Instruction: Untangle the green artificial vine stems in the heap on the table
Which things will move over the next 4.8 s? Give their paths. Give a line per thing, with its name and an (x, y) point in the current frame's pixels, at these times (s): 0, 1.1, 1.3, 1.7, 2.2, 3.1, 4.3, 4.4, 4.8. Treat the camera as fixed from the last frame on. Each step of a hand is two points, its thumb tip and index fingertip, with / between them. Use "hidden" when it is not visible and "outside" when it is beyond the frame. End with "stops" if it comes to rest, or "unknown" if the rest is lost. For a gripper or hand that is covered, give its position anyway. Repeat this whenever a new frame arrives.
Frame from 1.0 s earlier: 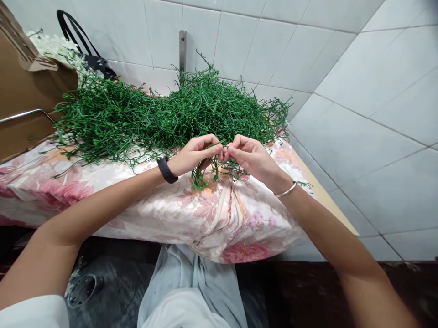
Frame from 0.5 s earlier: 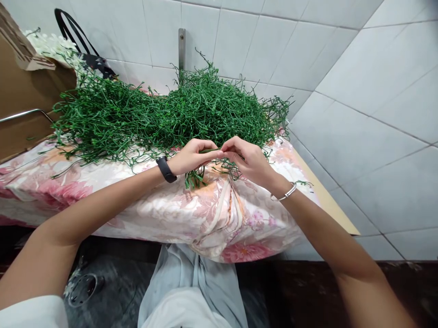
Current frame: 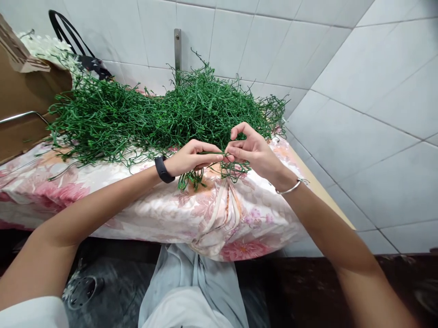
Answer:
green artificial vine sprig: (204, 164) (203, 147) (200, 147) (208, 153) (209, 155) (209, 157) (206, 169) stops
left hand: (224, 158)/(223, 164) (208, 133)/(213, 132) (201, 130)/(211, 124) (218, 145)/(225, 129) (220, 152)/(222, 139) (221, 154)/(217, 150) (222, 167)/(222, 168) (221, 170)/(223, 171) (222, 176)/(226, 178)
right hand: (228, 149)/(234, 139) (267, 122)/(272, 114) (245, 136)/(243, 127) (225, 147)/(222, 143) (219, 157)/(220, 152) (224, 150)/(224, 149) (228, 161)/(228, 162) (230, 164)/(230, 166) (234, 172)/(232, 174)

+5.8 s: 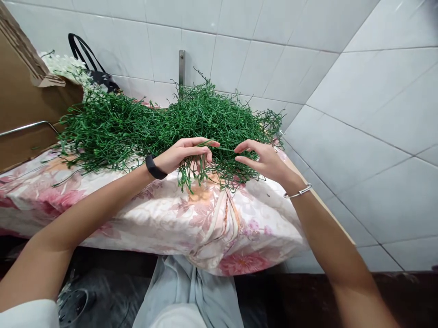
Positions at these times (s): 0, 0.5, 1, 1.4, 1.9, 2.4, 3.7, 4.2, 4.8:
green artificial vine sprig: (201, 159) (206, 161) (209, 166) (204, 167) (200, 170) (202, 169) (204, 175) (205, 180) (205, 179)
left hand: (208, 149)/(218, 146) (211, 163)/(224, 136) (215, 161)/(223, 152) (207, 163)/(211, 162) (215, 168)/(211, 167) (217, 157)/(213, 157) (218, 169)/(217, 170) (221, 177)/(219, 177) (220, 173)/(217, 174)
right hand: (237, 158)/(238, 153) (226, 158)/(226, 162) (223, 163)/(220, 160) (222, 166)/(214, 165) (216, 172)/(214, 170) (215, 167)/(212, 165) (216, 178)/(214, 181) (220, 186)/(217, 189) (225, 186)/(215, 185)

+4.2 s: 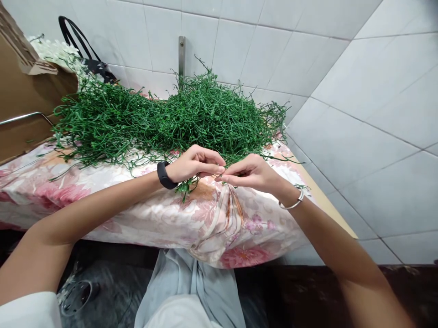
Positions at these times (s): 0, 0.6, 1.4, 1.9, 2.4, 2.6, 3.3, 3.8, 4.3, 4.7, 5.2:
green artificial vine sprig: (209, 174) (209, 173) (213, 142) (194, 142) (209, 149) (214, 156) (214, 160) (211, 161) (216, 159) stops
left hand: (225, 171)/(223, 171) (225, 167)/(221, 168) (210, 146)/(211, 149) (200, 128)/(208, 126) (212, 145)/(219, 125) (216, 156)/(229, 130) (221, 158)/(218, 148) (219, 156)/(215, 152) (217, 157)/(218, 153) (222, 156)/(220, 154) (219, 159)/(212, 161)
right hand: (225, 181)/(221, 184) (230, 181)/(219, 179) (273, 168)/(254, 164) (242, 150)/(244, 150) (231, 152)/(232, 155) (223, 157)/(222, 159) (223, 159)/(225, 158) (224, 156)/(228, 155) (226, 156)/(226, 154) (228, 155)/(225, 153) (229, 158)/(222, 157)

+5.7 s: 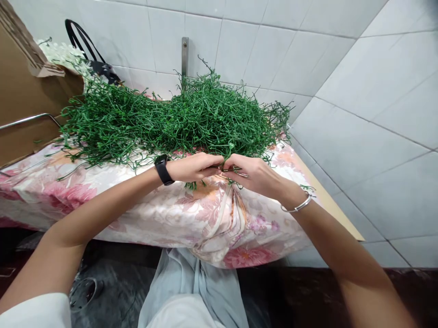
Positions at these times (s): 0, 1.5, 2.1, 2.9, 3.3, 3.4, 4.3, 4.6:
green artificial vine sprig: (214, 169) (212, 178) (209, 167) (225, 149) (216, 160) (215, 159) (227, 141) (222, 133)
left hand: (221, 171)/(215, 172) (227, 185)/(221, 185) (226, 156)/(227, 162) (217, 151)/(225, 141) (228, 152)/(221, 155) (226, 150)/(218, 154) (235, 124)/(235, 130) unknown
right hand: (226, 173)/(227, 170) (240, 173)/(240, 177) (235, 155)/(237, 156) (249, 142)/(249, 141) (226, 160)/(225, 155) (226, 159)/(224, 152) (234, 141)/(234, 144) (237, 150)/(238, 157)

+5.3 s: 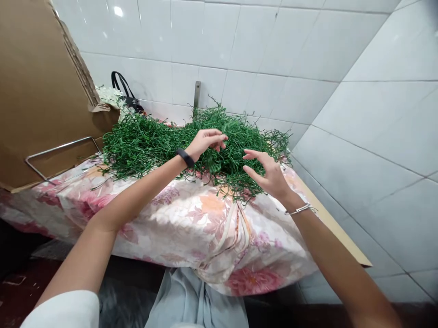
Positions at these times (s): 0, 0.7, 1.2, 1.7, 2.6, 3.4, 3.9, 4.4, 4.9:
green artificial vine sprig: (220, 148) (223, 166) (222, 167) (227, 165) (223, 165) (224, 166) (219, 169) (225, 168) (226, 169)
left hand: (226, 137)/(227, 140) (224, 168)/(229, 162) (224, 171)/(229, 142) (227, 171)/(225, 162) (226, 168)/(224, 164) (227, 171)/(225, 169) (231, 181)/(224, 169) (225, 172)/(222, 167) (230, 175)/(222, 178)
right hand: (246, 168)/(246, 152) (238, 158)/(243, 168) (225, 175)/(226, 174) (232, 170)/(232, 169) (232, 172)/(228, 159) (233, 172)/(231, 165) (229, 174)/(226, 168) (231, 172)/(226, 167) (232, 174)/(227, 173)

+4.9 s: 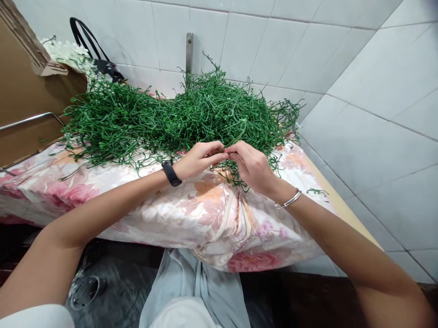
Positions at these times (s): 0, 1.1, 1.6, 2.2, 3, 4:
green artificial vine sprig: (225, 149) (226, 151) (227, 149) (214, 147) (215, 152) (215, 141)
left hand: (230, 156)/(220, 160) (229, 163)/(232, 166) (227, 161)/(241, 151) (222, 139)/(224, 141) (224, 150)/(225, 150) (222, 138)/(212, 141)
right hand: (233, 154)/(227, 154) (237, 157)/(234, 140) (263, 137)/(262, 123) (236, 155)/(231, 152) (271, 160)/(269, 160) (220, 144)/(223, 146)

